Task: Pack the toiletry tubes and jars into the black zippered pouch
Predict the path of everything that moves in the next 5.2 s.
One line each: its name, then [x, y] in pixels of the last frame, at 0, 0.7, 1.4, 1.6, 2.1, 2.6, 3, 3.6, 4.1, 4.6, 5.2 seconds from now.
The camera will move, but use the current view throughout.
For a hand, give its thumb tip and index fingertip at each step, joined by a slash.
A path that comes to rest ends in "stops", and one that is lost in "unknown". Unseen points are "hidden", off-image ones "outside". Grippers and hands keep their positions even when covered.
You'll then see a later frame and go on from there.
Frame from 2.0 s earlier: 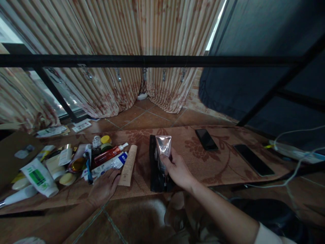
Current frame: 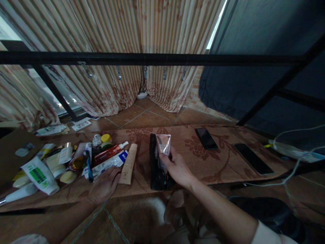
left hand: [120, 176]/[121, 173] [120, 176]/[121, 173] [120, 176]/[121, 173] [120, 176]/[122, 173] [121, 181]/[123, 168] [122, 185]/[127, 170] [122, 186]/[131, 174] [128, 183]/[137, 176] stops

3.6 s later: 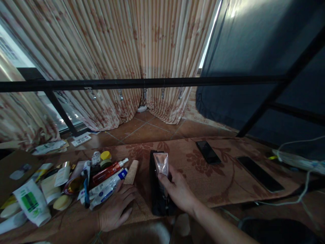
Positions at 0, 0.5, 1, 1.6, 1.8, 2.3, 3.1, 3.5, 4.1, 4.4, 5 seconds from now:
right hand: [161, 175]/[159, 174] [161, 176]/[159, 173] [161, 176]/[159, 173] [161, 174]/[160, 176] [164, 170]/[161, 174] [168, 166]/[163, 166] [165, 168]/[161, 167] [166, 168]/[161, 168] [169, 167]/[164, 169] [170, 169]/[164, 170] [169, 170]/[164, 171]

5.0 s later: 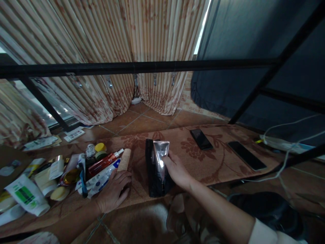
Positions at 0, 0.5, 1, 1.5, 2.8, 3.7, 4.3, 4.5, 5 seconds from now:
right hand: [164, 157]/[158, 158] [162, 157]/[157, 157] [161, 157]/[157, 157] [160, 157]/[157, 157] [158, 158]/[157, 156] [157, 159]/[156, 157] [156, 162]/[156, 156] [158, 160]/[157, 156] [159, 158]/[158, 154]

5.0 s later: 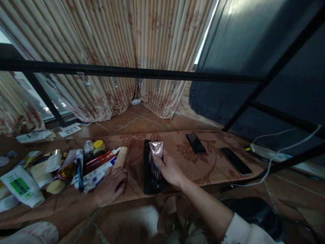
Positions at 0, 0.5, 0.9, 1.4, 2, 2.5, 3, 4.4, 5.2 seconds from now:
shiny pink metallic tube: [157, 157] [155, 159] [155, 159] [154, 160] [153, 163] [153, 160] [153, 159] [159, 150] [148, 151]
left hand: [124, 184]/[128, 180] [123, 184]/[128, 180] [123, 184]/[128, 180] [123, 184]/[128, 180] [123, 184]/[128, 180] [123, 184]/[128, 179] [122, 184]/[127, 179] [159, 175]/[158, 162] [155, 172]/[152, 164]
right hand: [156, 157]/[156, 154] [152, 166]/[153, 155] [154, 163]/[154, 156] [153, 165]/[152, 156] [155, 172]/[151, 151] [152, 168]/[152, 154] [150, 168]/[152, 150] [155, 159]/[158, 146] [147, 169]/[151, 160]

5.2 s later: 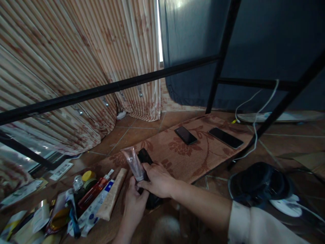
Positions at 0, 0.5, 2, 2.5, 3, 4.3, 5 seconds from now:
shiny pink metallic tube: [135, 165] [137, 165] [134, 161] [143, 158] [139, 159] [140, 167] [141, 167]
black zippered pouch: [147, 182] [148, 179] [142, 192] [141, 188] stops
right hand: [139, 185]/[142, 173] [142, 185]/[143, 173] [137, 184]/[141, 174] [146, 176]/[151, 168] [140, 173]/[146, 172] [141, 181]/[144, 173] [142, 179]/[146, 173]

